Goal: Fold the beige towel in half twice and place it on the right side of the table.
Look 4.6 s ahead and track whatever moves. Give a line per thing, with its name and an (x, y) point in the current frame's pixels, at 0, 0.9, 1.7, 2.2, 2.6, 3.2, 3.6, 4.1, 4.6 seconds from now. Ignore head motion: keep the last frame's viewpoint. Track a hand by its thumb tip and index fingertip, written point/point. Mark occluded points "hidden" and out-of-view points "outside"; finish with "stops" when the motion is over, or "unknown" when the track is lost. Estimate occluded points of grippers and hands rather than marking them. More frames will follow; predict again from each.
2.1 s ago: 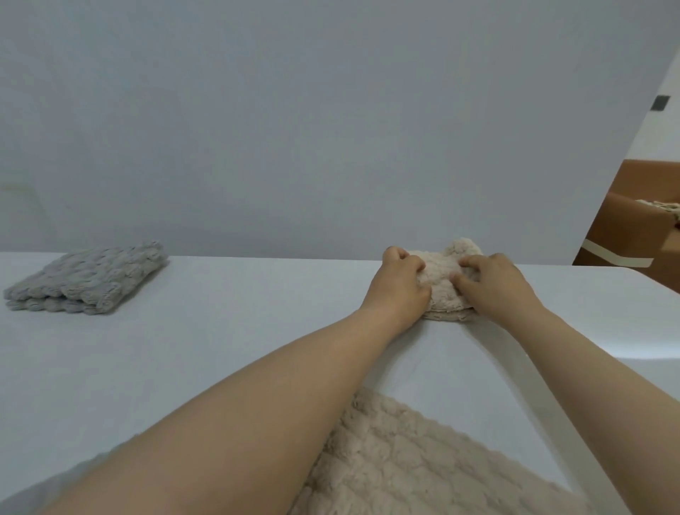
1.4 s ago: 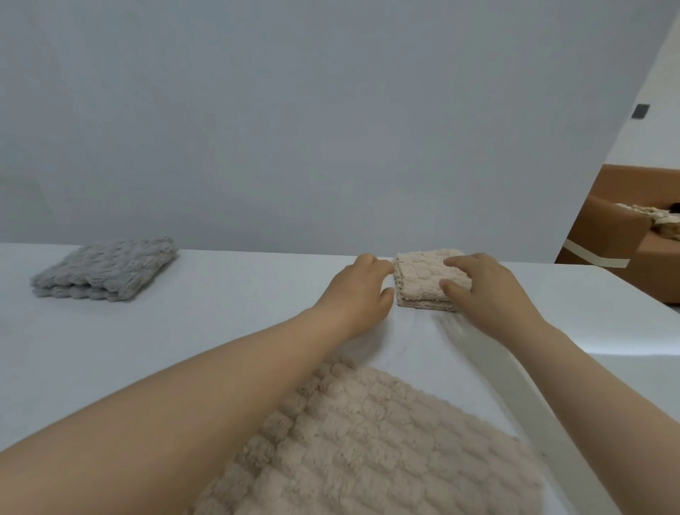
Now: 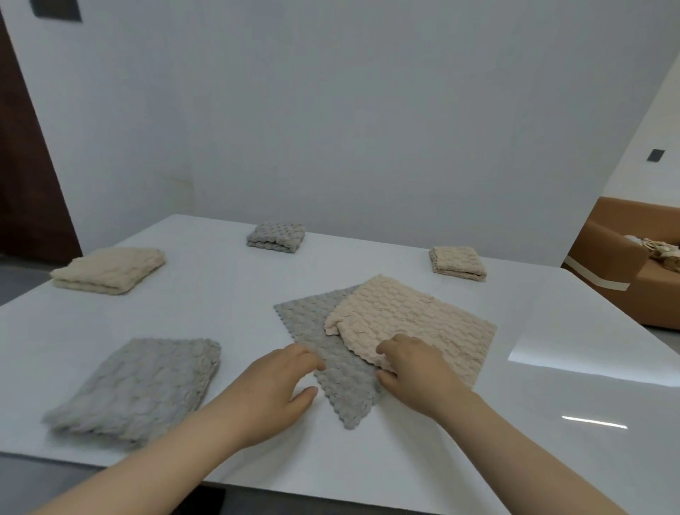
beige towel: (414, 327) (397, 337) (399, 419) (374, 372) (347, 351) (318, 319) (318, 338) (308, 371) (307, 390)
left hand: (322, 382)/(334, 359) (325, 371)/(334, 336) (350, 365)/(350, 380) (293, 326)/(304, 332) (248, 283)/(255, 290) (177, 181)/(186, 186) (168, 202)/(157, 225) (190, 248)/(187, 264) (236, 271)/(235, 275)
right hand: (381, 363)/(377, 351) (388, 326)/(390, 336) (366, 359)/(366, 371) (394, 342)/(393, 343) (399, 312)/(372, 301) (439, 219)/(423, 223) (409, 229)/(414, 229) (373, 274)/(373, 271) (331, 291)/(317, 291)

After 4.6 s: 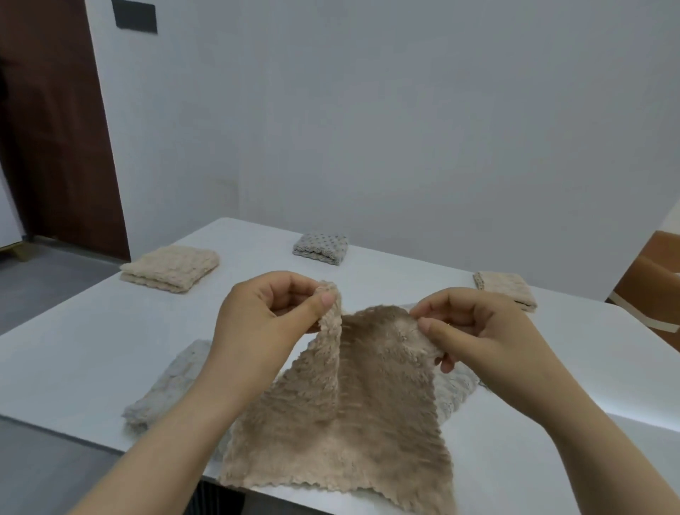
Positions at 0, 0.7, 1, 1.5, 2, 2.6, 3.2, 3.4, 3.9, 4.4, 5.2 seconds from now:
beige towel: (356, 409) (335, 409) (321, 417) (314, 412) (312, 431) (308, 447) (287, 434) (290, 428) (303, 459) (299, 450) (317, 499)
left hand: (332, 292)/(329, 295) (320, 349)/(326, 337) (317, 348)/(324, 337) (323, 343)/(332, 323) (341, 353)/(341, 338) (326, 367)/(338, 352) (270, 313)/(276, 317) (246, 302)/(264, 306) (233, 298)/(251, 309) (244, 313)/(257, 319) (325, 380)/(334, 383)
right hand: (423, 321)/(412, 320) (390, 372)/(352, 343) (348, 375)/(341, 349) (333, 358)/(345, 353) (327, 365)/(339, 363) (320, 376)/(333, 372) (356, 369)/(366, 374) (373, 363)/(376, 359) (395, 350)/(408, 347) (404, 372)/(405, 349) (332, 390)/(335, 404)

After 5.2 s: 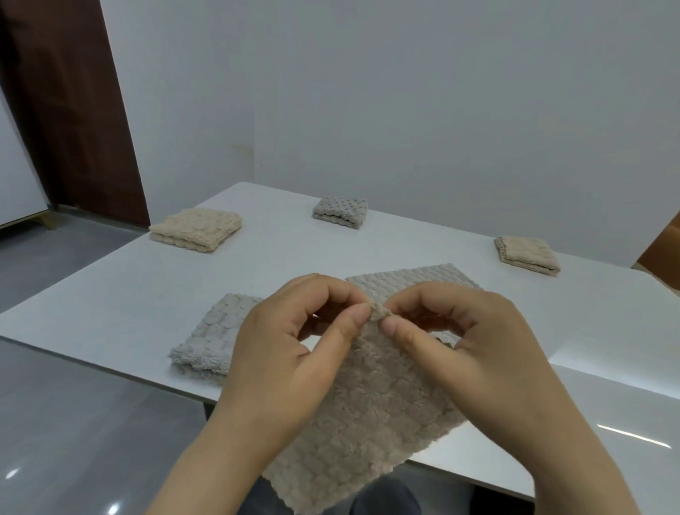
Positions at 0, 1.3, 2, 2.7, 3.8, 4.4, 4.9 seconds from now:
beige towel: (367, 414) (405, 396) (409, 394) (413, 396) (390, 405) (402, 413) (395, 407)
left hand: (371, 312)/(380, 315) (365, 393)/(352, 408) (346, 408)/(331, 420) (325, 419)/(308, 431) (292, 400)/(278, 392) (287, 456)/(289, 431) (286, 426)/(273, 415)
right hand: (376, 323)/(380, 335) (442, 296)/(441, 302) (461, 292)/(461, 299) (488, 293)/(490, 297) (497, 330)/(491, 332) (497, 330)/(494, 334) (501, 330)/(498, 333)

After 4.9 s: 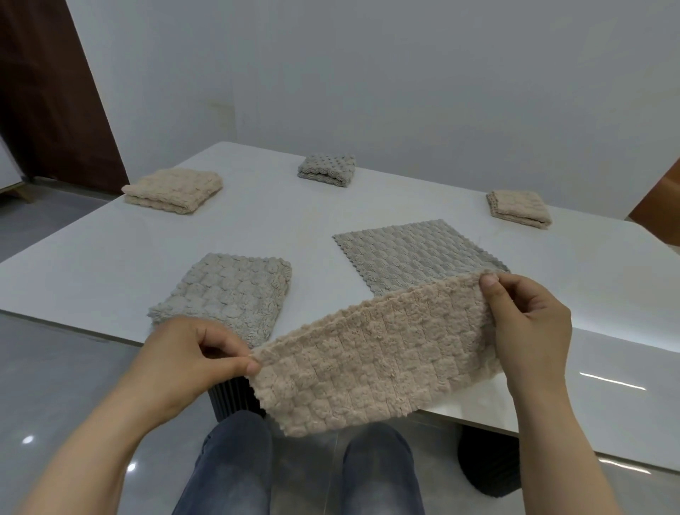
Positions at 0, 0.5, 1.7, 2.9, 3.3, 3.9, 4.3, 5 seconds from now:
beige towel: (377, 354) (374, 350) (366, 322) (343, 360) (338, 364) (337, 368) (319, 356) (300, 344)
left hand: (268, 376)/(253, 365) (253, 343)/(257, 334) (282, 274)/(287, 280) (332, 292)/(326, 290) (336, 289)/(336, 289) (343, 307)/(338, 288) (319, 292)/(322, 280) (256, 265)/(257, 263)
right hand: (486, 275)/(482, 277) (486, 278)/(481, 282) (447, 274)/(453, 284) (344, 307)/(355, 296) (350, 302)/(362, 301) (341, 299)/(352, 298) (344, 302)/(357, 295) (362, 314)/(382, 320)

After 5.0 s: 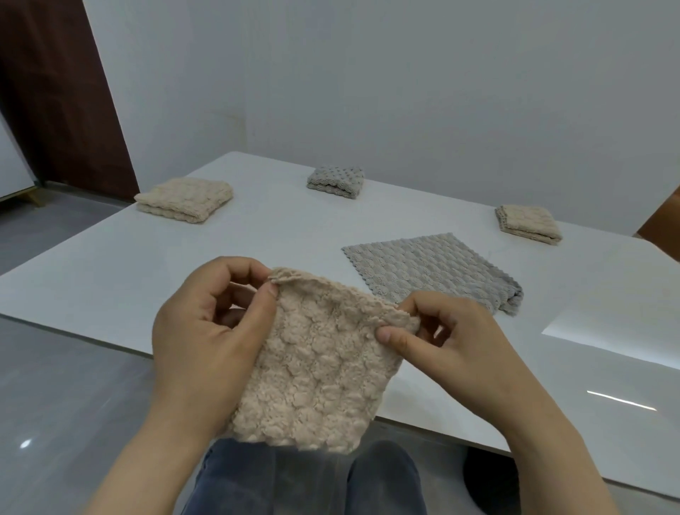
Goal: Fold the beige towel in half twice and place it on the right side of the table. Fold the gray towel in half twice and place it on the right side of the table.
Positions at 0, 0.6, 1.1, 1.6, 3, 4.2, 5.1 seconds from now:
beige towel: (317, 363) (333, 368) (362, 362) (365, 362) (642, 395) (658, 382) (653, 391)
left hand: (274, 282)/(276, 280) (286, 294)/(291, 296) (325, 332)/(331, 312) (321, 333)/(322, 317) (565, 394)/(543, 345) (579, 375)/(571, 341) (416, 337)/(419, 302)
right hand: (378, 333)/(399, 339) (374, 337)/(358, 333) (386, 323)/(379, 320) (374, 337)/(379, 321) (597, 382)/(582, 354) (617, 376)/(612, 348) (437, 355)/(437, 323)

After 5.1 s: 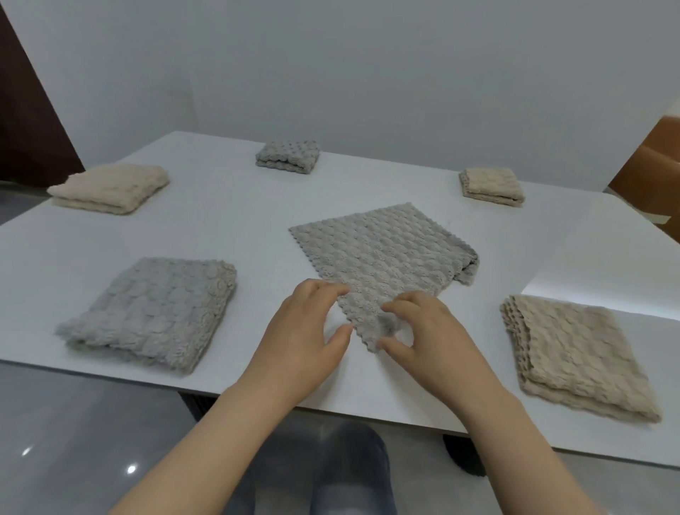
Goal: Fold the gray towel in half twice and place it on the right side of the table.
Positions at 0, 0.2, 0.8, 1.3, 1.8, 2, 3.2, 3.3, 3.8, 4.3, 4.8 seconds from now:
gray towel: (382, 261) (382, 261) (381, 264) (379, 286) (378, 287) (377, 286) (349, 313) (340, 298) (296, 247) (266, 212) (263, 297)
left hand: (350, 320)/(354, 281) (331, 320)/(334, 281) (325, 328)/(328, 291) (349, 365)/(360, 315) (360, 349)/(349, 357) (360, 347)/(351, 354) (273, 316)/(247, 325) (268, 318)/(214, 331) (201, 270)/(170, 301) outside/(42, 125) (95, 183)/(121, 187)
right hand: (378, 336)/(379, 301) (363, 341)/(368, 323) (387, 341)/(373, 338) (387, 379)/(372, 381) (359, 391)/(373, 373) (383, 382)/(381, 367) (315, 241)/(310, 261) (300, 214)/(292, 236) (309, 84)/(285, 89) outside/(354, 1) (356, 111)/(353, 128)

